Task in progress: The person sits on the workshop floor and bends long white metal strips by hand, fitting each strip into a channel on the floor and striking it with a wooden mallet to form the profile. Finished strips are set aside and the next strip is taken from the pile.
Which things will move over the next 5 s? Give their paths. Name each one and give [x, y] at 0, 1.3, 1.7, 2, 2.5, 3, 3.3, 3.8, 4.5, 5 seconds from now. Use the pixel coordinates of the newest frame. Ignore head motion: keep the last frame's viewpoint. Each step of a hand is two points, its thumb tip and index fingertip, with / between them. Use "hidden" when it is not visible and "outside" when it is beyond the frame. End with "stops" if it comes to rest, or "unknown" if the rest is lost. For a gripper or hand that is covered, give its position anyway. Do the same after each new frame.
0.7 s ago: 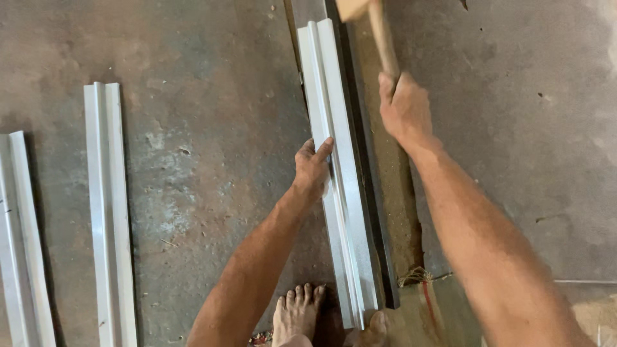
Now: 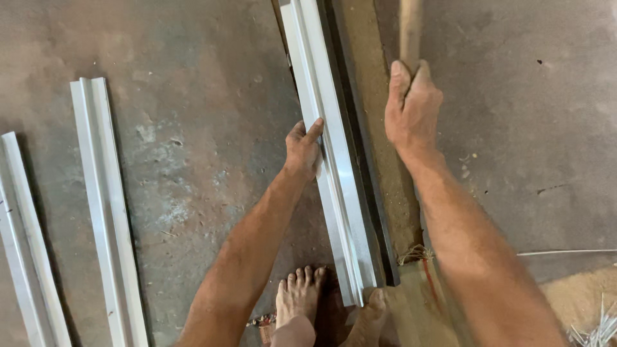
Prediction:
wooden mallet: [411, 24] [424, 75] [386, 92] [377, 116] [464, 147] [418, 157] [419, 179] [466, 258] [414, 292] [436, 247]
long white ribbed metal strip: [329, 149] [328, 149] [328, 149] [326, 151] [327, 152] [326, 149] [326, 154] [327, 158] [331, 168] [319, 152]
left hand: [320, 121]/[322, 121] [320, 119]/[322, 118] [320, 118]/[323, 115] [320, 118]/[323, 117] [320, 118]/[322, 119] [321, 117]/[313, 112] [333, 130]/[305, 96] [343, 158]/[311, 118] [350, 186]/[316, 146] [328, 170]/[304, 157]
right hand: [390, 77]/[392, 83] [387, 137]/[392, 146] [392, 163]/[397, 174] [397, 177]/[404, 181] [408, 205]/[415, 204] [412, 240]/[426, 237] [415, 256]/[425, 259] [417, 290]/[425, 293] [428, 336]/[439, 324] [431, 316]/[444, 318]

